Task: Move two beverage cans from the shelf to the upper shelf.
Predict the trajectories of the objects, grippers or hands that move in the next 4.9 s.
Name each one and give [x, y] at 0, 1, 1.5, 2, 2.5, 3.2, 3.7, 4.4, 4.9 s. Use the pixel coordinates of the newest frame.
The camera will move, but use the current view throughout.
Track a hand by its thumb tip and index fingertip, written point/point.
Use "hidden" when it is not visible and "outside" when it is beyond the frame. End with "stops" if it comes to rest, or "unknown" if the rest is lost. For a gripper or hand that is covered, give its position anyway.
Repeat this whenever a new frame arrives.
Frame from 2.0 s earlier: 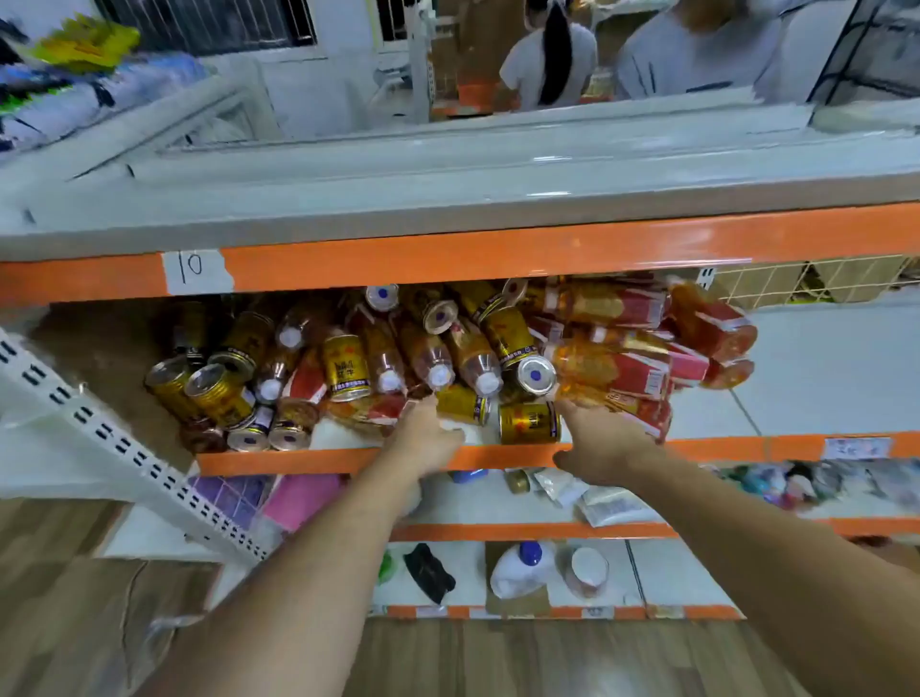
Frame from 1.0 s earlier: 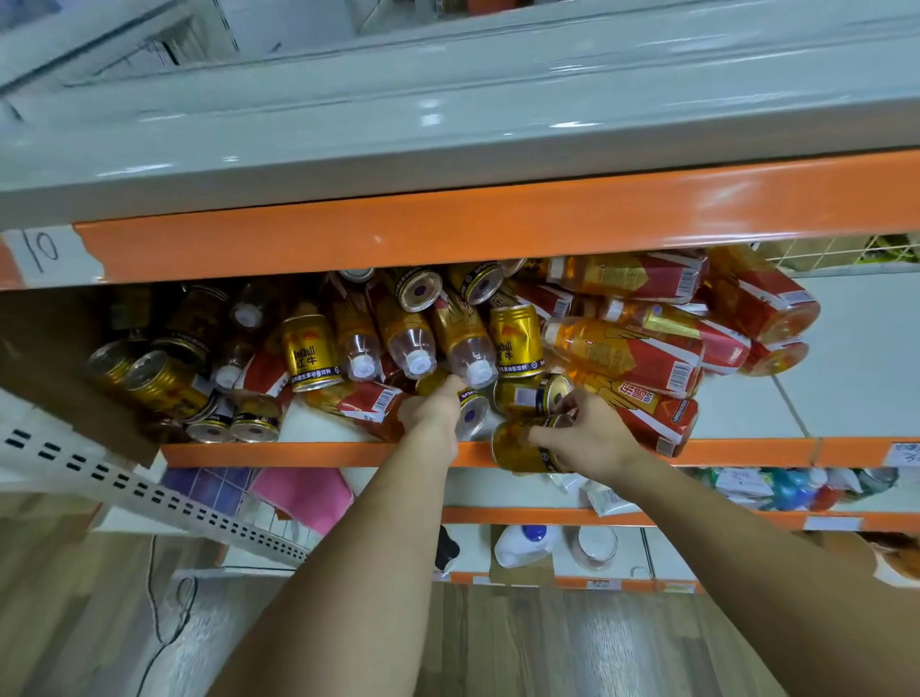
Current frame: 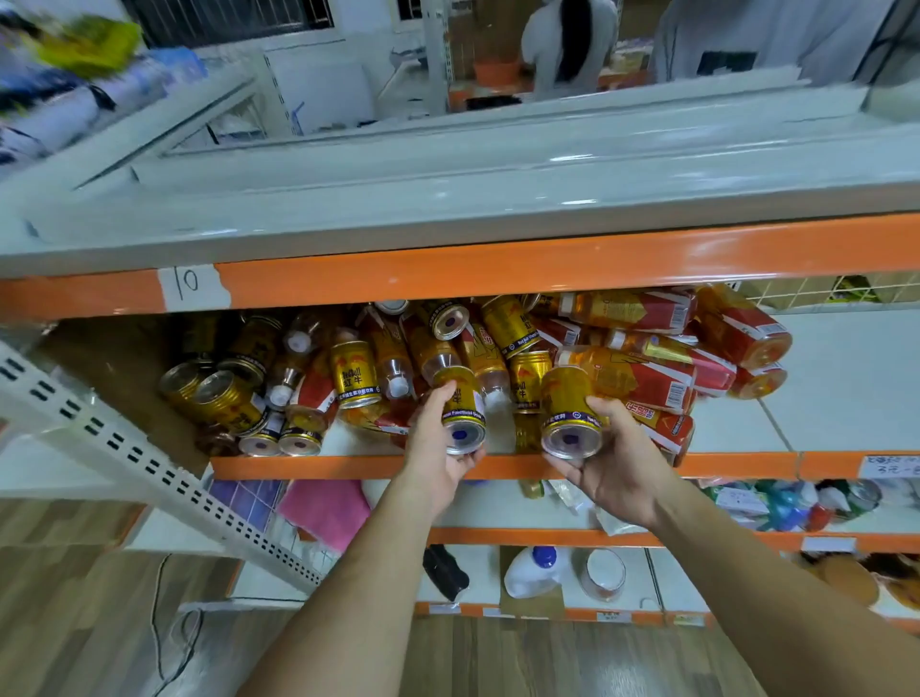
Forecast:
gold beverage can: [460, 411] [704, 503] outside outside outside outside outside outside outside
gold beverage can: [569, 414] outside outside outside outside outside outside outside outside
left hand: [458, 387]/[466, 406] [807, 538]/[721, 418] outside outside outside outside outside outside outside
right hand: [581, 402]/[554, 412] outside outside outside outside outside outside outside outside

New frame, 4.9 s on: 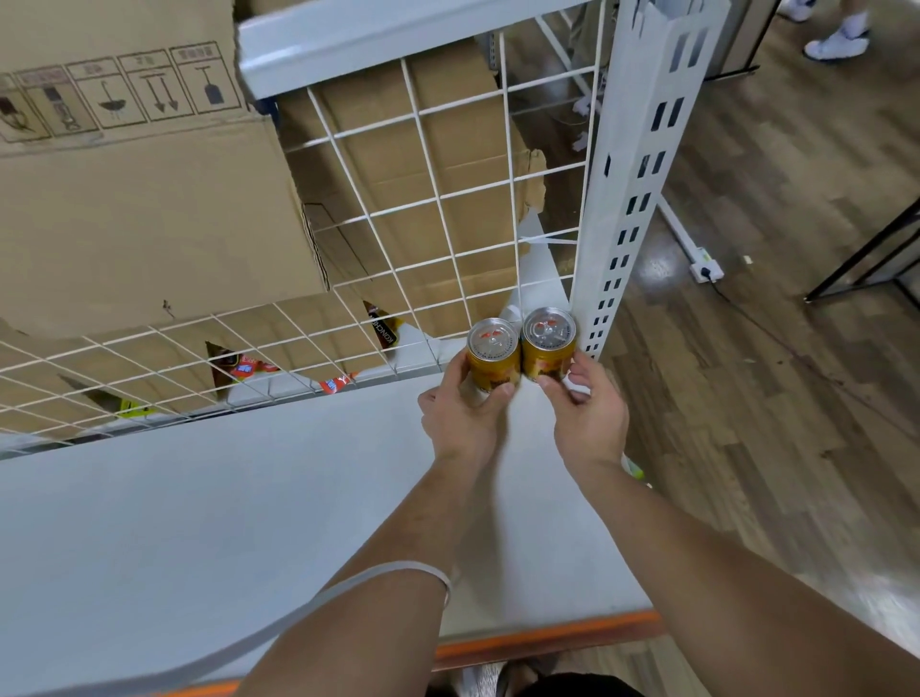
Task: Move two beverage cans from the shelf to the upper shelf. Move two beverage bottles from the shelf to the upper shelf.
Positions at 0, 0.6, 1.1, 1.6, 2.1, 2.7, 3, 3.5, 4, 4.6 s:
left hand: [514, 379]/[472, 348] [448, 428]/[435, 382] [111, 678]/[92, 556] outside outside outside outside outside outside outside
right hand: [542, 378]/[567, 350] [552, 417]/[559, 386] [253, 665]/[295, 536] outside/[101, 612] outside outside outside outside outside outside

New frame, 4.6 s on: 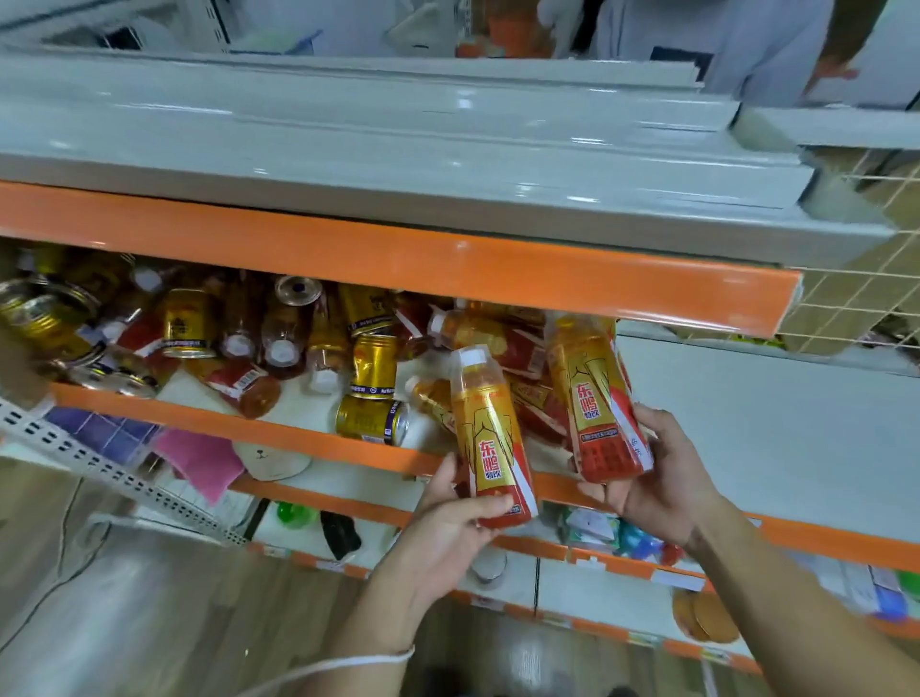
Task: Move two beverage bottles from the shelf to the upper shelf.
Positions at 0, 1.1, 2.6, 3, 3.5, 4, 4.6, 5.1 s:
orange drink bottle with red label: [492, 438] outside [885, 345] [886, 344] [905, 341] stops
orange drink bottle with red label: [597, 398] outside outside outside outside stops
orange drink bottle with red label: [434, 401] [434, 401] [434, 401] [434, 401] [434, 401] [434, 401] [434, 401] [453, 415]
orange drink bottle with red label: [540, 408] [540, 408] [540, 408] [540, 408] [540, 408] [540, 408] [540, 408] [506, 395]
left hand: [516, 510]/[497, 450] outside [900, 381]/[866, 342] [897, 382]/[865, 344] outside [878, 492]/[827, 422] [624, 508]/[563, 460] [488, 416]/[456, 424]
right hand: [633, 414]/[566, 414] outside outside outside outside outside [697, 481]/[664, 416] [530, 435]/[535, 392]

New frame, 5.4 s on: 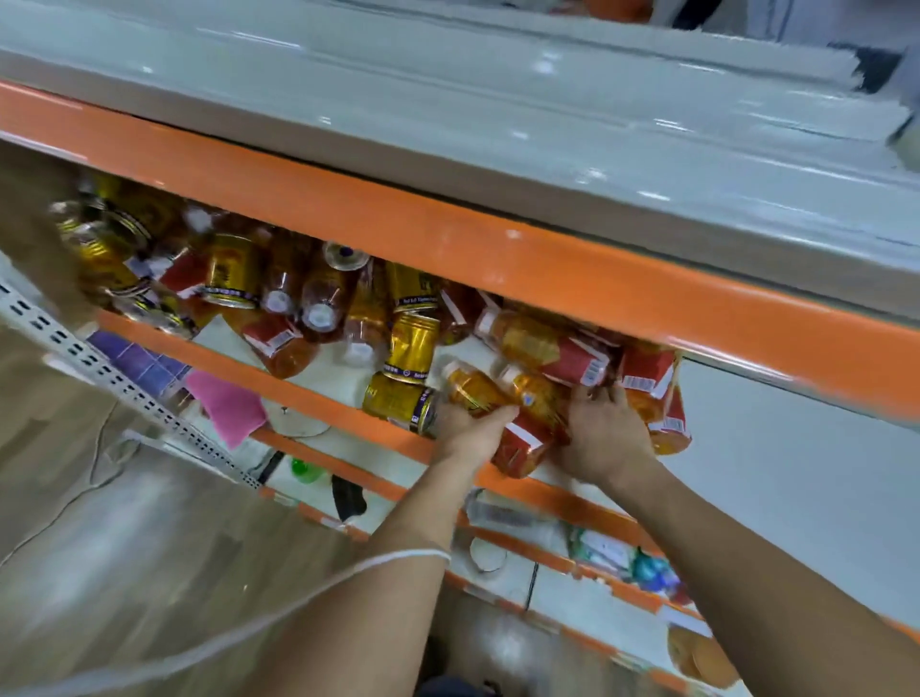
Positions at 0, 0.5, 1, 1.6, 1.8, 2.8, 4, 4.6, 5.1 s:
orange drink bottle with red label: [496, 417] [490, 434] [615, 427] [883, 503] outside outside [916, 391] stops
orange drink bottle with red label: [538, 398] [570, 451] [746, 472] outside outside outside outside stops
left hand: [524, 401]/[479, 411] [504, 422]/[479, 411] [612, 391]/[619, 400] outside/[881, 485] outside outside outside/[906, 397] [783, 411]/[760, 374] [577, 439]/[562, 412]
right hand: [560, 441]/[582, 390] [571, 479]/[593, 446] [725, 498]/[721, 444] outside outside outside outside [839, 426]/[830, 388] [675, 430]/[686, 414]

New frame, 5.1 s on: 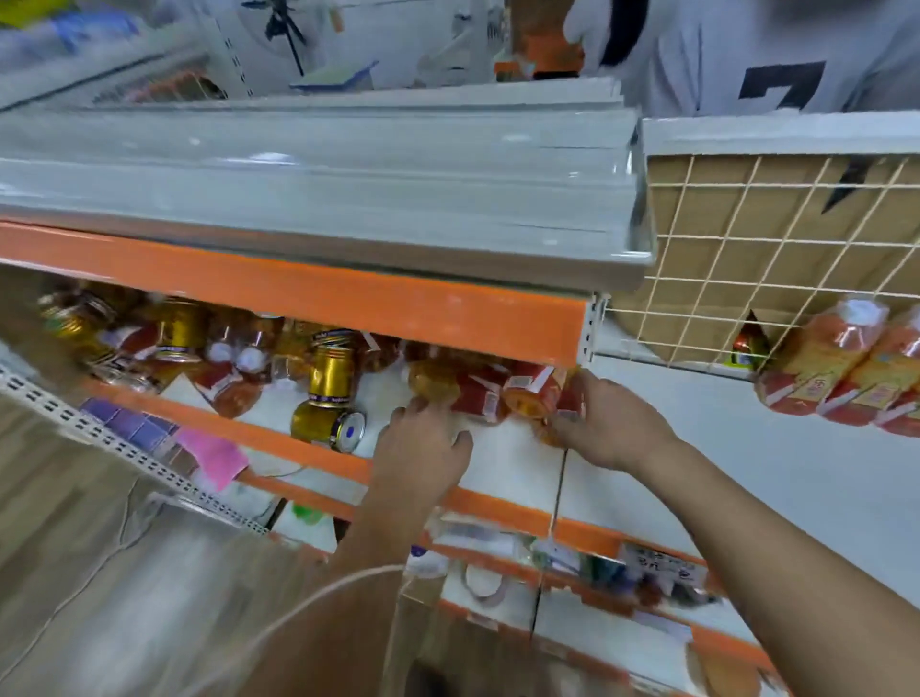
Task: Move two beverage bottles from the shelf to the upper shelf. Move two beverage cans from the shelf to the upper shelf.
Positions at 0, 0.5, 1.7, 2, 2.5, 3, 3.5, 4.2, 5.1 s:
orange drink bottle with red label: [460, 388] [455, 386] [543, 440] [694, 441] [874, 455] outside outside [911, 426] [911, 426]
orange drink bottle with red label: [535, 388] [540, 367] [669, 415] [840, 452] outside outside outside outside hidden
left hand: [458, 434]/[452, 412] [456, 378]/[452, 402] [570, 426]/[548, 393] [736, 433]/[716, 405] outside/[903, 408] outside outside outside [458, 548]/[431, 490]
right hand: [541, 414]/[562, 400] [497, 369]/[522, 384] [653, 423]/[630, 423] [842, 461]/[790, 450] outside outside outside outside [549, 562]/[553, 492]

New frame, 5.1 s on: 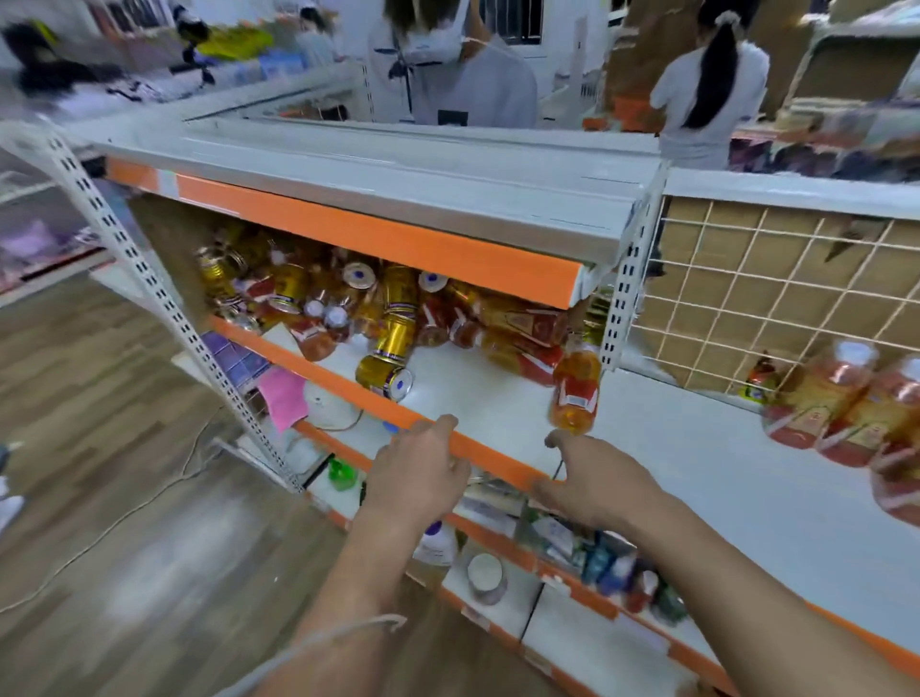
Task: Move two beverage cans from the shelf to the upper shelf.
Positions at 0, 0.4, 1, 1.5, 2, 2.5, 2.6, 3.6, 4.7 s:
gold beverage can: [384, 378] [384, 378] [382, 375] [406, 385] [454, 395] [348, 405] [361, 409] [447, 416] [796, 457]
gold beverage can: [395, 338] [395, 338] [391, 336] [419, 349] [518, 369] [473, 411] [471, 411] [544, 422] [915, 499]
left hand: [465, 451]/[453, 413] [424, 432]/[414, 412] [372, 369]/[348, 367] [400, 379]/[385, 373] [458, 403]/[448, 363] [354, 405]/[338, 360] [367, 410]/[351, 363] [460, 428]/[448, 366] [826, 481]/[821, 420]
right hand: [530, 474]/[546, 435] [492, 424]/[500, 397] [364, 336]/[387, 335] [392, 339]/[409, 343] [487, 356]/[514, 352] [449, 416]/[468, 392] [447, 416]/[467, 391] [519, 426]/[539, 398] [897, 495]/outside

